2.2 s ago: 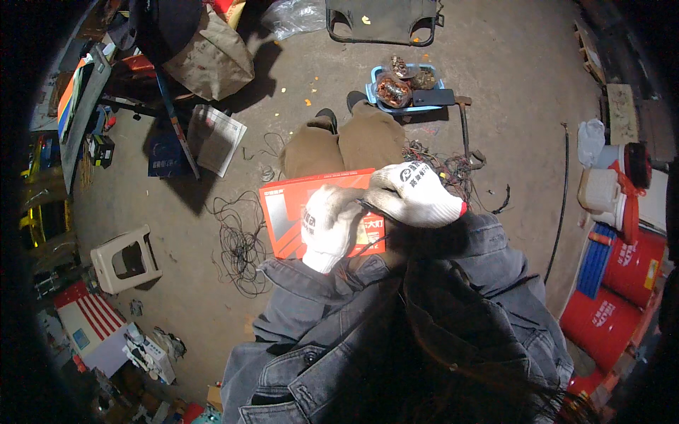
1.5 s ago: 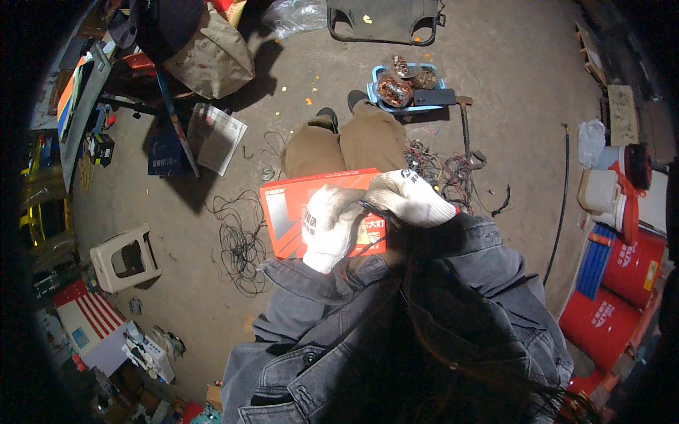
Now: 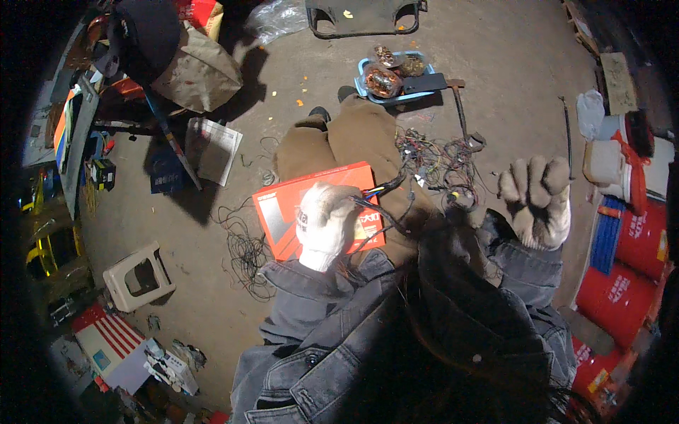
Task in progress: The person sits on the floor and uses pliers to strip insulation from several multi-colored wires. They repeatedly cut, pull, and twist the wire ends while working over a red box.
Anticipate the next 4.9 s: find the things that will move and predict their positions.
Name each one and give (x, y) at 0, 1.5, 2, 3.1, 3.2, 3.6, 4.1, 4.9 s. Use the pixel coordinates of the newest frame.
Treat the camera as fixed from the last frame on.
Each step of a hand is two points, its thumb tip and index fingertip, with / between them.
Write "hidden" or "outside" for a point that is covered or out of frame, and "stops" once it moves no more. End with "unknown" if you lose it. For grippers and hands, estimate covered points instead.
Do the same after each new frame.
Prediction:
multi-colored wire harness with black wrap: (373, 193) (376, 215) (377, 206) (382, 196) (380, 198) (372, 199) (374, 199) (378, 195)
small black cutting pliers: hidden hidden (386, 195) (418, 187) (397, 194) (386, 191) (386, 200) (383, 190)
left hand: (350, 205)/(353, 195) (364, 216)/(363, 207) (359, 215)/(360, 204) (360, 210)/(362, 203) (360, 210)/(361, 203) (362, 209)/(362, 200) (360, 201)/(359, 194) (360, 196)/(358, 190)
right hand: (556, 213)/(543, 185) (375, 206)/(373, 204) (394, 201)/(381, 189) (406, 207)/(403, 181) (386, 215)/(385, 186) (382, 202)/(381, 189) (382, 207)/(381, 190) (392, 200)/(385, 182)

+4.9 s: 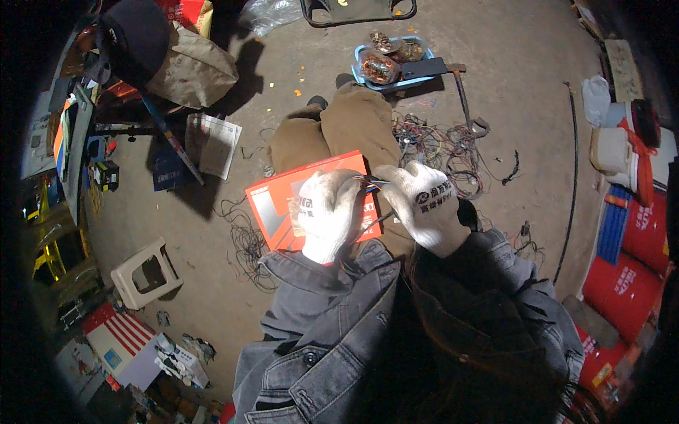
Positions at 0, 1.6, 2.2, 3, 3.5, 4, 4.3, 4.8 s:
multi-colored wire harness with black wrap: (372, 185) (374, 181) (378, 179) (372, 177) (368, 179) (355, 181) (360, 183) (362, 186)
small black cutting pliers: (377, 180) (417, 148) (414, 143) (449, 148) (477, 152) (389, 185) (370, 180) (383, 178)
left hand: (354, 186)/(351, 180) (349, 187)/(347, 178) (352, 187)/(347, 170) (323, 173)/(322, 157) (313, 165)/(313, 158) (337, 183)/(328, 158) (342, 199)/(339, 190) (348, 200)/(349, 192)
right hand: (386, 190)/(378, 172) (408, 153)/(413, 144) (399, 181)/(390, 155) (468, 192)/(459, 182) (471, 164)/(471, 147) (379, 200)/(370, 171) (384, 193)/(369, 182) (371, 188)/(369, 170)

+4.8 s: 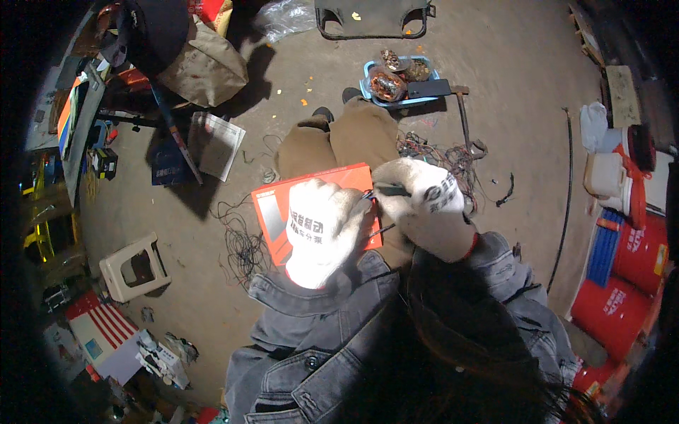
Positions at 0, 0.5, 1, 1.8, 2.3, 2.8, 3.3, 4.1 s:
multi-colored wire harness with black wrap: (369, 196) (370, 197) (350, 203) stops
small black cutting pliers: (390, 190) (420, 197) (393, 189) (356, 178) stops
left hand: (354, 209)/(356, 201) (346, 214)/(349, 200) (335, 210)/(335, 197) (334, 181)/(327, 170) (338, 184)/(329, 173) (336, 183)/(331, 172) (336, 181)/(333, 174) (338, 183)/(336, 177)
right hand: (378, 199)/(378, 181) (389, 209)/(388, 181) (372, 205)/(358, 185) (365, 186)/(354, 170) (364, 186)/(354, 172) (373, 186)/(359, 174) (365, 181)/(357, 171) (366, 180)/(358, 170)

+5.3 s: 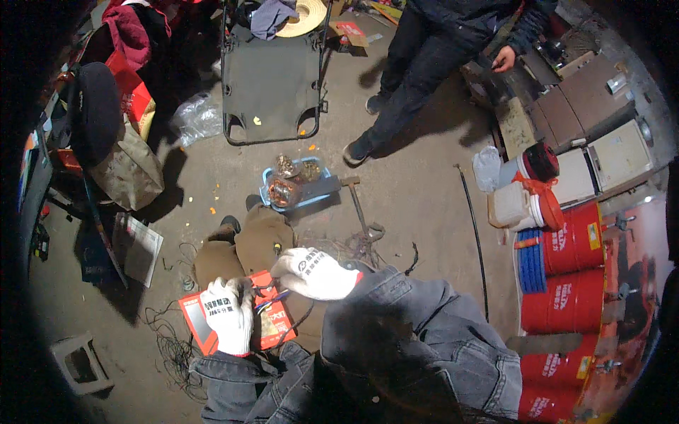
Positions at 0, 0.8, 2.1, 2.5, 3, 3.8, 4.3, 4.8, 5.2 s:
multi-colored wire harness with black wrap: (268, 299) (273, 298) (271, 299) (282, 294) (253, 279) (242, 261) (233, 248) (273, 280) (314, 309)
small black cutting pliers: (277, 283) (278, 280) (276, 284) (306, 265) hidden hidden hidden hidden hidden
left hand: (246, 291)/(236, 283) (258, 291)/(252, 281) (257, 292)/(248, 280) (259, 293)/(250, 282) (244, 286)/(236, 277) (230, 272)/(225, 261) (238, 263)/(230, 247) (286, 312)/(283, 302) (299, 315)/(295, 306)
right hand: (284, 283)/(277, 274) (288, 279)/(283, 271) (291, 285)/(281, 277) (314, 271)/(306, 263) (260, 287)/(255, 270) (289, 236)/(298, 206) (268, 277)/(266, 250) (290, 308)/(282, 290) (334, 316)/(332, 319)

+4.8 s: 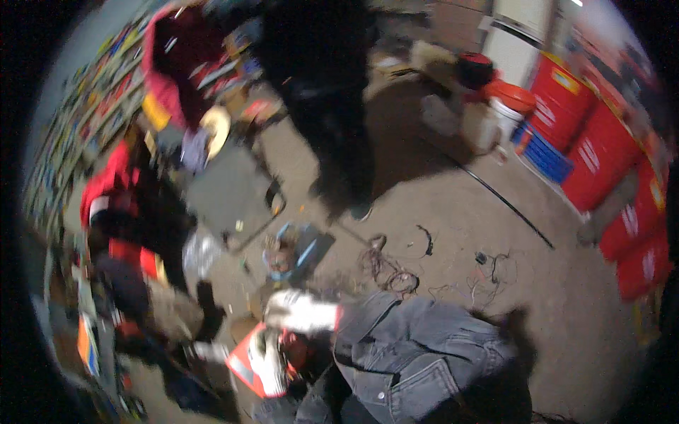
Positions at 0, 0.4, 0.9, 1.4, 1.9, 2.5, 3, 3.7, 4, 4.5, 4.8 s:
multi-colored wire harness with black wrap: (268, 319) (294, 323) (278, 327) (278, 329) (277, 333) (274, 332) (285, 326) (283, 344) (280, 343) stops
small black cutting pliers: hidden hidden (343, 268) hidden hidden hidden (281, 306) (268, 329) (267, 325) (263, 329) (263, 329)
left hand: (277, 334)/(271, 328) (290, 333)/(284, 328) (269, 344)/(264, 339) (274, 347)/(270, 339) (273, 347)/(269, 343) (276, 350)/(270, 342) (273, 336)/(272, 329) (271, 354)/(267, 354) (260, 346)/(252, 345) (263, 341)/(252, 340) (263, 341)/(252, 341)
right hand: (273, 329)/(266, 320) (306, 321)/(308, 324) (345, 275)/(337, 257) (285, 327)/(278, 319) (276, 338)/(272, 328) (287, 331)/(278, 325) (292, 316)/(270, 298) (272, 325)/(269, 324) (273, 323)/(266, 322) stops

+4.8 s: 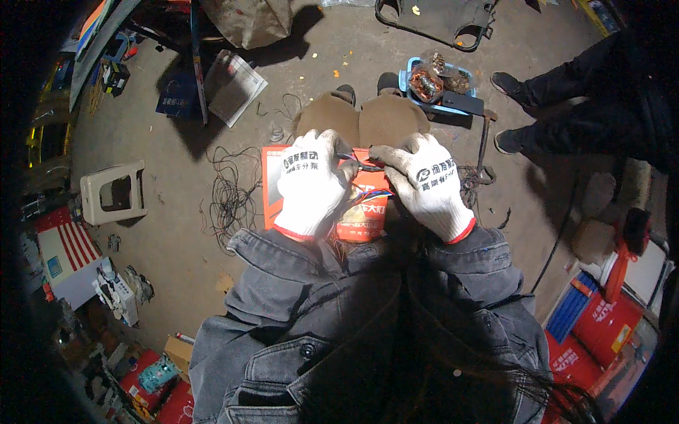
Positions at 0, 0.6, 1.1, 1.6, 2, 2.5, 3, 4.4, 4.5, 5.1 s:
multi-colored wire harness with black wrap: (371, 193) (370, 194) (368, 193) (371, 193) (376, 193) (385, 192) (375, 193) (392, 192) (394, 193) (385, 178)
small black cutting pliers: (375, 162) (370, 163) (367, 163) (370, 165) (383, 172) (403, 181) (378, 168) (413, 181) (415, 182) hidden
left hand: (351, 166)/(336, 148) (351, 166)/(337, 149) (351, 166)/(336, 148) (355, 168)/(336, 139) (358, 167)/(342, 150) (356, 165)/(340, 150) (356, 166)/(341, 149) (359, 166)/(350, 150) (358, 167)/(350, 151) (364, 188)/(366, 172)
right hand: (389, 171)/(380, 153) (387, 170)/(376, 154) (380, 170)/(372, 154) (389, 172)/(380, 159) (399, 178)/(390, 167) (418, 185)/(407, 170) (396, 175)/(387, 164) (422, 186)/(414, 171) (426, 188)/(418, 172) (386, 204)/(380, 190)

